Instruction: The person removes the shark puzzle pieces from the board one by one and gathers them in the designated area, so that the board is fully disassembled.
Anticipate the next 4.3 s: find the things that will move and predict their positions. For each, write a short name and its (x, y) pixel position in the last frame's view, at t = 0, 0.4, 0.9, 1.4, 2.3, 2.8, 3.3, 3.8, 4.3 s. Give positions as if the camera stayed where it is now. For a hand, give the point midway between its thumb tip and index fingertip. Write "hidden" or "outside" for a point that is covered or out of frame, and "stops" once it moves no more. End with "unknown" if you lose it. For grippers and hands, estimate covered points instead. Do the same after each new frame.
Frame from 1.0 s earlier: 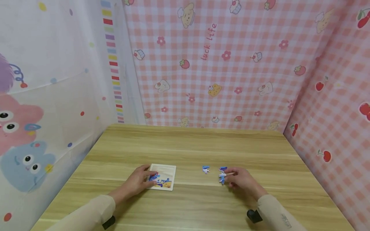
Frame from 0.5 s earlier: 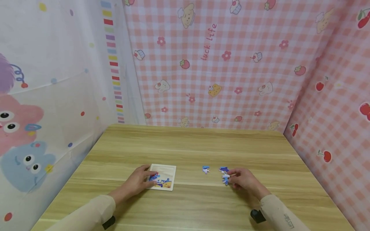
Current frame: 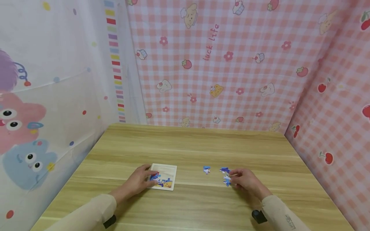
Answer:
blue and red puzzle piece: (155, 176) (155, 176) (155, 176) (155, 176) (154, 176) (156, 176) (169, 171) (204, 178) (207, 177)
right hand: (227, 175) (221, 173) (201, 170) (166, 170) (157, 173) (158, 172) (171, 168) (204, 174) (208, 176)

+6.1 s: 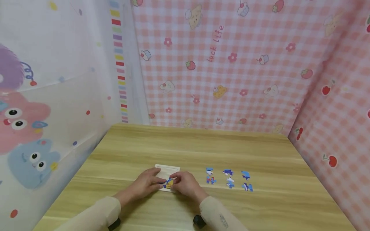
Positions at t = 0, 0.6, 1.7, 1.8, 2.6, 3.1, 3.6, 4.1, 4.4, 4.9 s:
orange-yellow and blue corner puzzle piece: (169, 183) (184, 187) (251, 197) stops
left hand: (164, 180) (165, 181) (165, 180) (165, 180) (162, 178) (157, 177) stops
right hand: (170, 181) (185, 185) (248, 194) (249, 194) (198, 181) (166, 181) (165, 181) (166, 182) (166, 182) (174, 181)

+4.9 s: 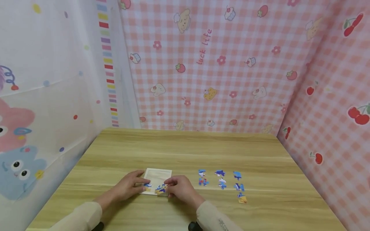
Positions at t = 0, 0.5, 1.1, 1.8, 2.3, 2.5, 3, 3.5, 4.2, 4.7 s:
dark blue, white and yellow edge puzzle piece: (161, 189) (186, 188) (209, 190) (225, 193) stops
right hand: (166, 184) (188, 182) (211, 186) (226, 190) (218, 185) (208, 183) (181, 177) (156, 180) (149, 184) (150, 182)

